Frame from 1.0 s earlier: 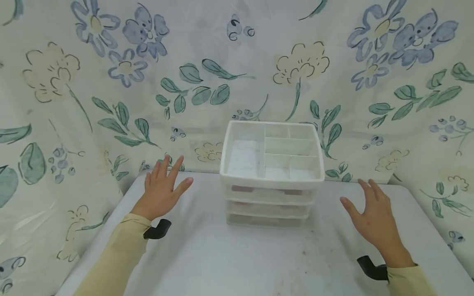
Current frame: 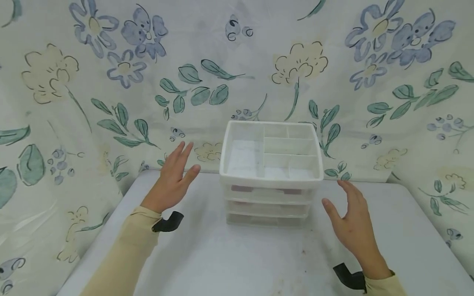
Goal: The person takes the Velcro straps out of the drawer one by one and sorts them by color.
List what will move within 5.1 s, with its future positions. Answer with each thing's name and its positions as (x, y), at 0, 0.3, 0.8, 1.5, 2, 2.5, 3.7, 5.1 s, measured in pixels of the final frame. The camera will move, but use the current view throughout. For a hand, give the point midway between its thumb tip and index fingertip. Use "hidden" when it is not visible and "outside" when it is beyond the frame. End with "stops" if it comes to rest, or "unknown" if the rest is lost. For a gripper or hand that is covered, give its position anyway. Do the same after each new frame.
left hand: (186, 153) (194, 150) (204, 149) (209, 155) (210, 156) stops
right hand: (318, 189) (310, 194) (298, 197) (273, 205) (259, 204) (258, 201) (260, 201) (262, 220)

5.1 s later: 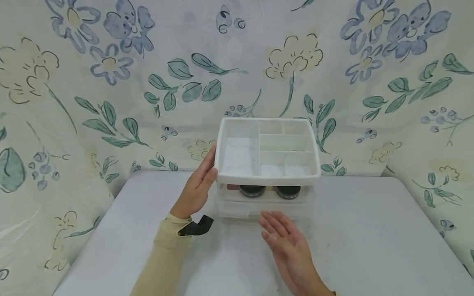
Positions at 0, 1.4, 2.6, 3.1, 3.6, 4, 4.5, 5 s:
clear plastic drawer: (266, 201) (268, 214) stops
small black Velcro roll: (288, 192) (288, 192) (288, 192) (288, 192) (288, 192) (288, 192) (296, 202) (294, 206)
right hand: (258, 219) (261, 242) (278, 223) (284, 200) (275, 200) (271, 205) (270, 207) (272, 209)

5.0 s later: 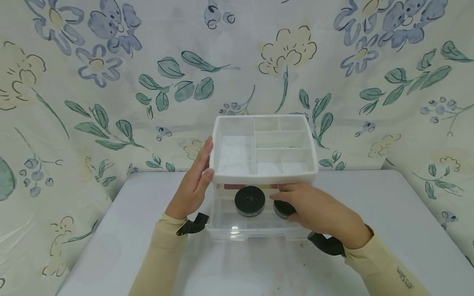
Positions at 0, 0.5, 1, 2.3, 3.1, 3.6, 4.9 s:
small black Velcro roll: (286, 206) (281, 206) (289, 198) (324, 186) (331, 176) (330, 175) (326, 189)
right hand: (268, 208) (261, 205) (267, 200) (307, 184) (314, 173) (312, 172) (309, 186)

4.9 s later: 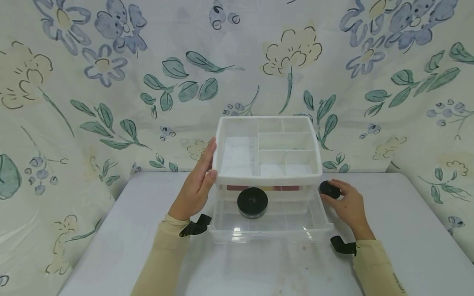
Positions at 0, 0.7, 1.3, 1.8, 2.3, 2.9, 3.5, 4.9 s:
right hand: (313, 188) (314, 193) (313, 194) (313, 187) (319, 181) (321, 180) (310, 186) (246, 207)

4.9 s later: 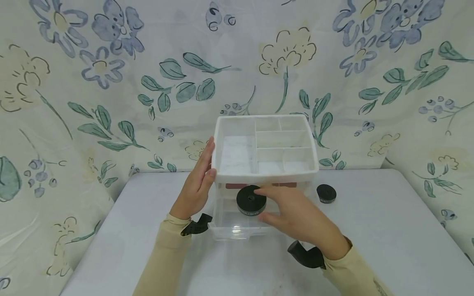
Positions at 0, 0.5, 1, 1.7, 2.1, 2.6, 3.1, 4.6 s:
large black Velcro roll: (251, 201) (251, 200) (252, 201) (250, 207) (251, 208) (250, 208) (252, 204) (294, 188)
right hand: (244, 204) (239, 206) (238, 206) (240, 211) (238, 209) (239, 209) (240, 204) (282, 192)

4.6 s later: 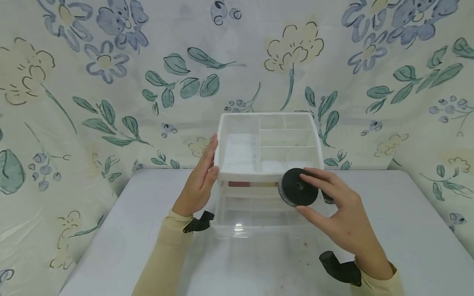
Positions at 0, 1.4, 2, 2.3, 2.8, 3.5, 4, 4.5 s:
large black Velcro roll: (298, 187) (342, 169) (349, 166) (349, 167) (351, 170) (352, 174) (355, 180) (355, 183)
right hand: (286, 191) (328, 172) (335, 168) (335, 169) (337, 172) (338, 174) (340, 179) (341, 183)

